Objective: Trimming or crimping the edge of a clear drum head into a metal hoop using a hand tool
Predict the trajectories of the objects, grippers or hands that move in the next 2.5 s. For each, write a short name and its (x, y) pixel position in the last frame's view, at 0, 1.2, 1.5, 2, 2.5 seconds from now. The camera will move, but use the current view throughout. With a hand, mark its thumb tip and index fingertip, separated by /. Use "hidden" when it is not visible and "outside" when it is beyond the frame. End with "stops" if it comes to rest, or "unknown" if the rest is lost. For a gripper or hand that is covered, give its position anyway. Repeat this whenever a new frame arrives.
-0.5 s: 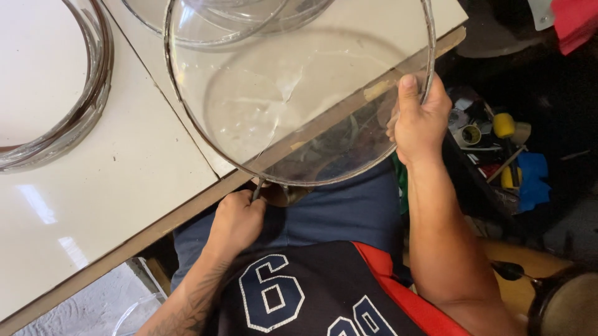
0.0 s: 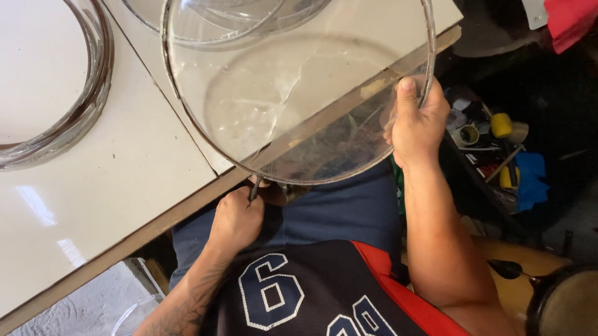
clear drum head with metal hoop: (297, 56) (302, 63) (303, 65) (309, 63) (310, 66)
right hand: (411, 78)/(398, 90) (401, 82)/(393, 90) (403, 87)/(393, 94) (416, 101)/(403, 107) (416, 107)/(405, 114)

